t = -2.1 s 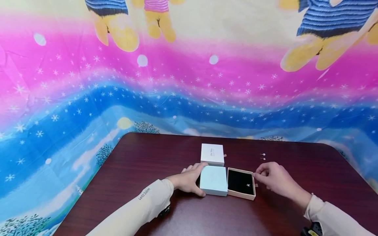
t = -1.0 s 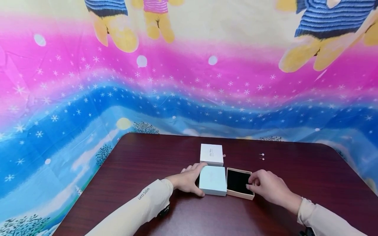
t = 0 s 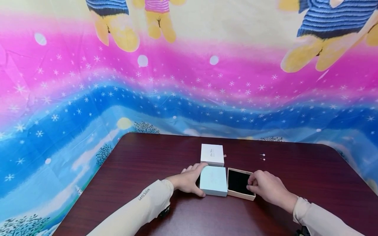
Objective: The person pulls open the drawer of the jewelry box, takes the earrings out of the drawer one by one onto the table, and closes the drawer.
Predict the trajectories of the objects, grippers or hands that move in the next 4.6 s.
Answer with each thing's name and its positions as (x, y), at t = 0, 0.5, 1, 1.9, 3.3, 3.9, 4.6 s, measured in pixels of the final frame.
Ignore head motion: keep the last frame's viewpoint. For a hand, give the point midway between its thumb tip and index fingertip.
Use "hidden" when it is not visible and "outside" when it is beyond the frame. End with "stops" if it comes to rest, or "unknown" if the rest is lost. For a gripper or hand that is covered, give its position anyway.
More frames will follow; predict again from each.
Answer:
right hand: (250, 189) (250, 189) (251, 189) (253, 189) (254, 185) (254, 184) (253, 181)

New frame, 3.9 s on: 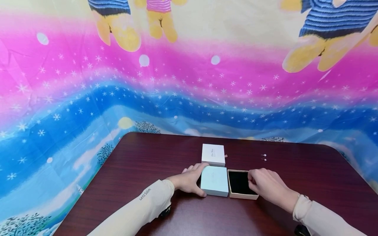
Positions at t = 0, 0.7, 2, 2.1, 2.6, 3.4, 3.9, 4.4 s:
silver star earring: hidden (253, 178) (258, 174) (258, 174) (261, 175) (265, 175) (266, 175) (270, 176)
right hand: (255, 184) (254, 182) (262, 176) (263, 176) (265, 176) (268, 177) (271, 177) (275, 178)

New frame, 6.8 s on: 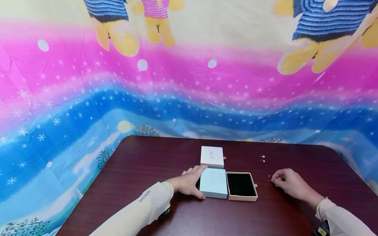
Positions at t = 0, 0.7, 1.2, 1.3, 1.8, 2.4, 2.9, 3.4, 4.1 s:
right hand: (275, 182) (275, 182) (275, 181) (275, 182) (275, 182) (275, 178) (271, 176) (267, 177) (262, 181)

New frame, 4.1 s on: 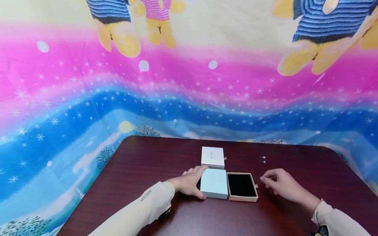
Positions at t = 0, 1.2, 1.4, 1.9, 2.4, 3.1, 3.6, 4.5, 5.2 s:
peach jewelry box drawer with black lining: (242, 187) (242, 187) (242, 186) (240, 186) (240, 186) (237, 185) (236, 185) stops
right hand: (262, 181) (257, 188) (256, 189) (255, 190) (255, 189) (250, 189) (248, 189) (245, 188) (244, 188)

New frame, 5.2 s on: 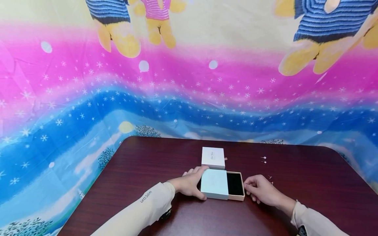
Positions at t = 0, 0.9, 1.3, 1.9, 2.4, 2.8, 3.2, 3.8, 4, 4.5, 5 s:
right hand: (245, 188) (242, 188) (241, 188) (240, 188) (239, 188) (238, 188) (237, 188) (236, 188) (236, 188) (233, 188) (231, 187)

